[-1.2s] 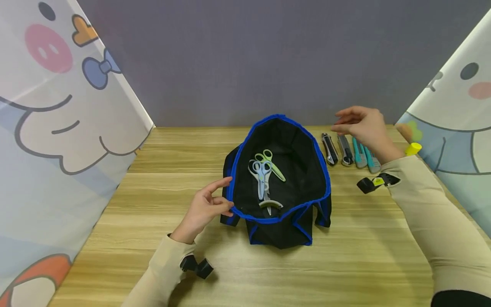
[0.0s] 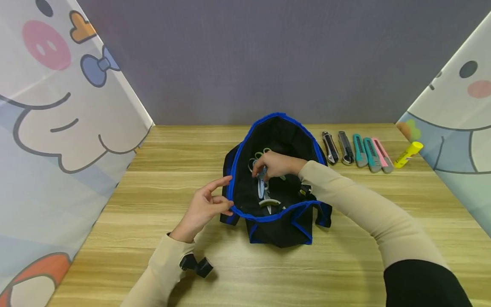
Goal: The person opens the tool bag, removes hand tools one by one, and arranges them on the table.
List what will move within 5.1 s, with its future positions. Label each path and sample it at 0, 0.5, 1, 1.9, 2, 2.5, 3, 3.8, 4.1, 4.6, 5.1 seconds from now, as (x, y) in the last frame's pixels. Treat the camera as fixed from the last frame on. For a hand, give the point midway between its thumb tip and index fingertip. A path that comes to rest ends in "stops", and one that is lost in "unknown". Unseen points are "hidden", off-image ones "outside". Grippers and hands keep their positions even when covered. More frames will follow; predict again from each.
light blue scissors: (261, 177) (261, 177) (267, 176) (307, 150) (312, 151) (339, 158) (356, 171) (350, 196) stops
right hand: (258, 181) (260, 182) (268, 178) (306, 139) (312, 139) (344, 145) (362, 159) (349, 187) (350, 185) (332, 145) (280, 154)

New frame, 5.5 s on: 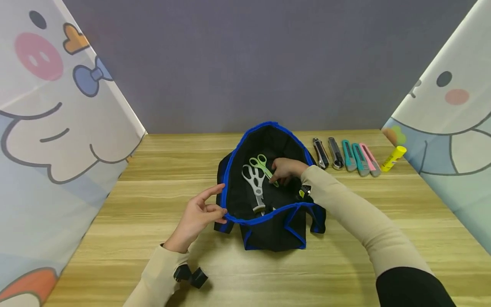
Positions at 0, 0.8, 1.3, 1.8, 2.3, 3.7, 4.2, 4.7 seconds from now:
light green scissors: (265, 169) (262, 162) (269, 158) (281, 156) (290, 153) (353, 171) (362, 193) (360, 194)
right hand: (271, 178) (274, 170) (277, 152) (283, 139) (292, 130) (355, 149) (357, 172) (356, 177)

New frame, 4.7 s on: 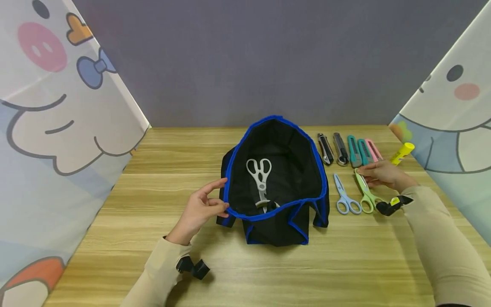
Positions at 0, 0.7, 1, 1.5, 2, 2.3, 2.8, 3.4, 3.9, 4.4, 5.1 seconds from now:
large white scissors: (262, 185) (262, 185) (262, 185) (262, 185) (262, 185) (262, 185) (261, 185) (269, 180) (276, 177) (276, 165) (279, 146)
right hand: (360, 174) (362, 177) (361, 164) (332, 146) (288, 158) (271, 174) (259, 188) (270, 182) (279, 179) (279, 166) (284, 149)

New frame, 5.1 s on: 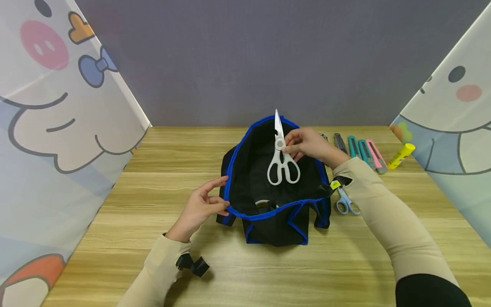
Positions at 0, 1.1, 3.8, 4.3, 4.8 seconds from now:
large white scissors: (280, 146) (295, 142) hidden hidden (392, 202)
right hand: (285, 149) (300, 146) unknown

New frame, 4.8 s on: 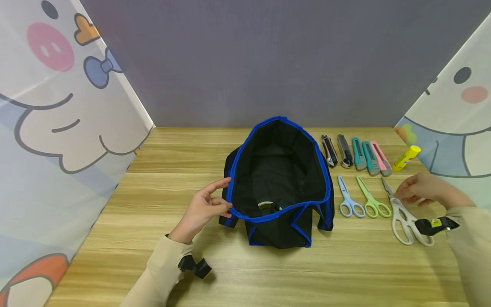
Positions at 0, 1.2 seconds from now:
right hand: (404, 199) (282, 171)

